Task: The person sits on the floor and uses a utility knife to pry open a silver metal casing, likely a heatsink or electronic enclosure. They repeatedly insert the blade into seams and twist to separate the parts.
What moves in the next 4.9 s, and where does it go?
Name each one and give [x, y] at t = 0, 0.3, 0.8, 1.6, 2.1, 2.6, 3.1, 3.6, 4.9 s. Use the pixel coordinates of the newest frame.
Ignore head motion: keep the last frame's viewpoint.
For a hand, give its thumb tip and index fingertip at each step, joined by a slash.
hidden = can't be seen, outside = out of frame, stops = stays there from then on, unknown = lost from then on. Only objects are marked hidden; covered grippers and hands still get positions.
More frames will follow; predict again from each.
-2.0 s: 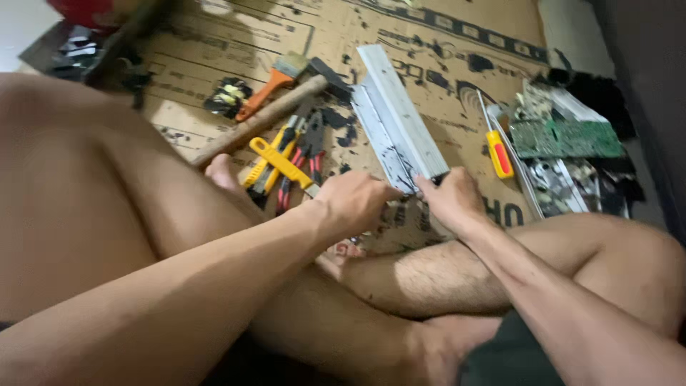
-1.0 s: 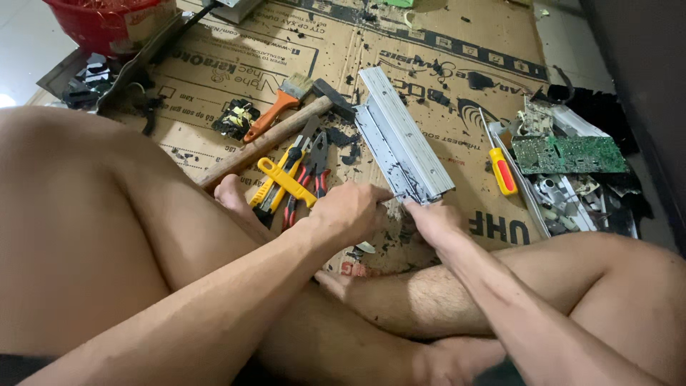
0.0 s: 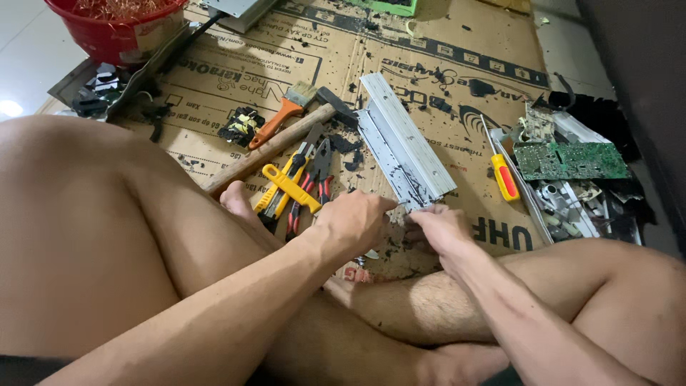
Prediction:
amber-handled screwdriver: [400, 204] [399, 203] [397, 203] [389, 208] [390, 209] [390, 210] [392, 209] [391, 210] [383, 209]
right hand: [407, 223]/[413, 224] [411, 222]/[413, 215] [419, 214]/[418, 220] [415, 221]/[413, 223] [411, 223]/[409, 228] [410, 218]/[410, 214] [415, 218]/[415, 216] [405, 220]/[412, 212] [404, 216]/[403, 222]

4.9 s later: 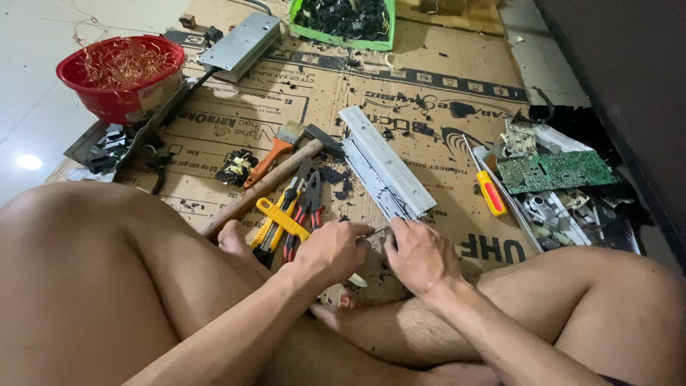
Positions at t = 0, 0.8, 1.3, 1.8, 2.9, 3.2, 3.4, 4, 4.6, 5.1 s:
amber-handled screwdriver: [372, 234] [370, 236] [368, 239] [368, 234] hidden hidden hidden [404, 238] [403, 238] hidden
left hand: [366, 245]/[374, 237] [364, 244]/[368, 245] [367, 250]/[367, 249] [373, 245]/[375, 240] [374, 212]/[369, 221] [377, 210]/[370, 227] [386, 226]/[385, 240] [388, 245]/[386, 252] [383, 244]/[376, 253] [366, 201]/[372, 195]
right hand: [392, 239]/[393, 245] [399, 251]/[402, 248] [396, 246]/[403, 242] [414, 217]/[441, 204] [405, 233]/[418, 246] [416, 222]/[421, 233] [415, 228]/[430, 243] [412, 234]/[422, 246] [408, 231]/[418, 246] [409, 230]/[417, 245]

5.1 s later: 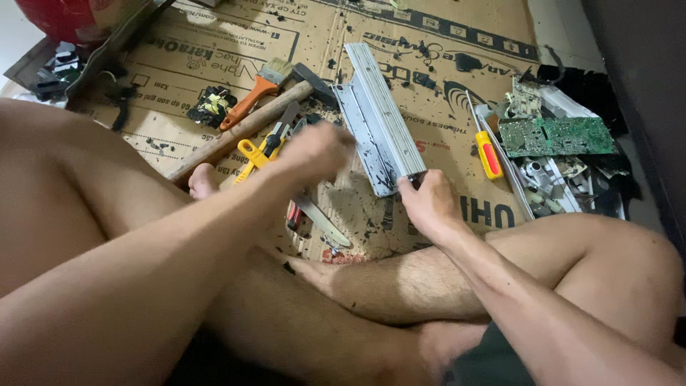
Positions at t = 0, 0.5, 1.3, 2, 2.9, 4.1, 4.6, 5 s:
silver metal casing: [378, 120] [379, 118] [379, 118] [381, 117] [380, 115] [402, 119] [404, 121] [401, 126]
left hand: [353, 151]/[361, 147] [362, 166]/[363, 175] [376, 197]/[374, 210] [382, 208]/[379, 221] [381, 199]/[382, 215] [390, 189]/[405, 188] [395, 195]/[408, 194] [394, 200]/[401, 199]
right hand: [397, 187]/[404, 204] [415, 191]/[421, 201] [396, 183]/[409, 198] [396, 180]/[413, 196] [398, 180]/[412, 195] [402, 184]/[416, 198] [402, 185]/[415, 200] [398, 195]/[413, 205]

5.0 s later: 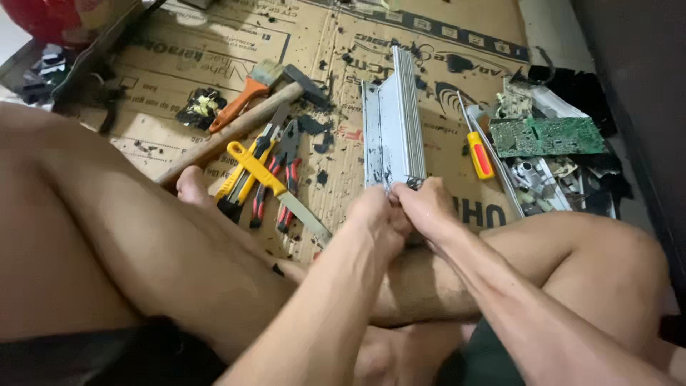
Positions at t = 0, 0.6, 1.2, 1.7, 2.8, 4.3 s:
silver metal casing: [393, 122] [398, 114] [391, 118] [391, 114] [450, 136] [426, 139]
orange-handled paintbrush: [249, 92] [249, 92] [249, 92] [249, 92] [250, 87] [393, 144]
left hand: [386, 197]/[392, 196] [383, 185]/[400, 190] [376, 203]/[385, 207] [372, 194]/[368, 201] [239, 110]/[200, 115] [394, 124]/[396, 128]
right hand: [390, 192]/[406, 202] [394, 183]/[410, 198] [393, 184]/[409, 196] [397, 182]/[409, 194] [483, 173]/[473, 179] [455, 169]/[464, 187]

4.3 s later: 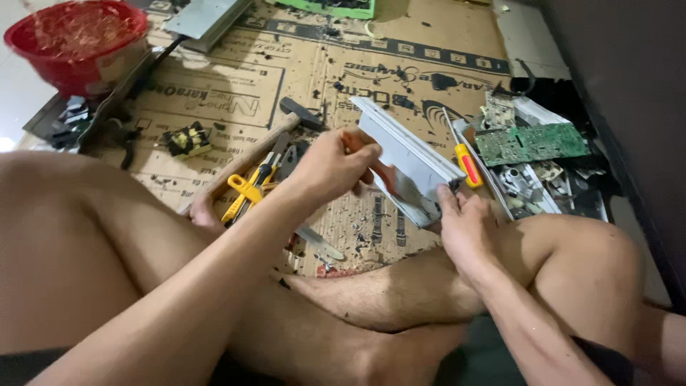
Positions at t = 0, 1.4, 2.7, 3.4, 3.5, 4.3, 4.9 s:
silver metal casing: [409, 161] [373, 161] [375, 157] [373, 154] [373, 155] [374, 145] [374, 149]
orange-handled paintbrush: [377, 169] [211, 131] stops
yellow-handled knife: [255, 195] [327, 228] [274, 227] stops
left hand: [376, 152]/[379, 155] [315, 198]/[308, 203] [358, 228]/[358, 215] [359, 241]/[356, 224] [360, 241]/[356, 228] [358, 213]/[359, 210] [367, 215]/[359, 213]
right hand: [436, 186]/[449, 201] [388, 227]/[397, 231] [360, 228]/[385, 231] [375, 222]/[392, 235] [376, 221]/[392, 236] [364, 212]/[389, 224] [361, 212]/[376, 225]

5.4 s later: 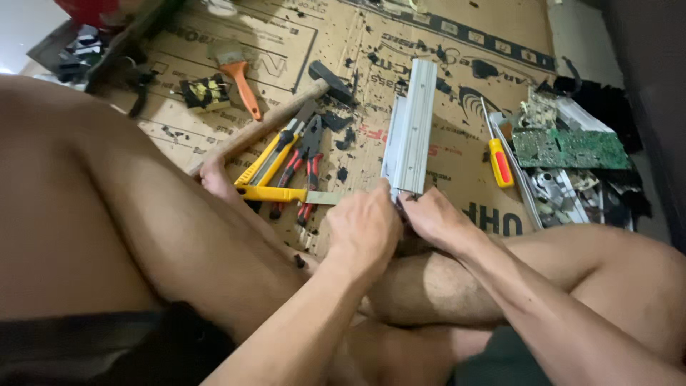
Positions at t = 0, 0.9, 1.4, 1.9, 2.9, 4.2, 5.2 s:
silver metal casing: [411, 129] [410, 136] [410, 129] [414, 134] [419, 131] [406, 136] [428, 143]
left hand: [392, 201]/[383, 199] [382, 204]/[383, 206] [385, 205]/[383, 200] [383, 214]/[381, 211] [377, 222]/[382, 202] [375, 219]/[380, 212] [289, 163]/[284, 145]
right hand: [384, 198]/[398, 212] [391, 195]/[410, 213] [391, 200]/[399, 214] [388, 197]/[404, 214] [399, 192]/[405, 216] [386, 215]/[402, 222] [438, 212]/[446, 224]

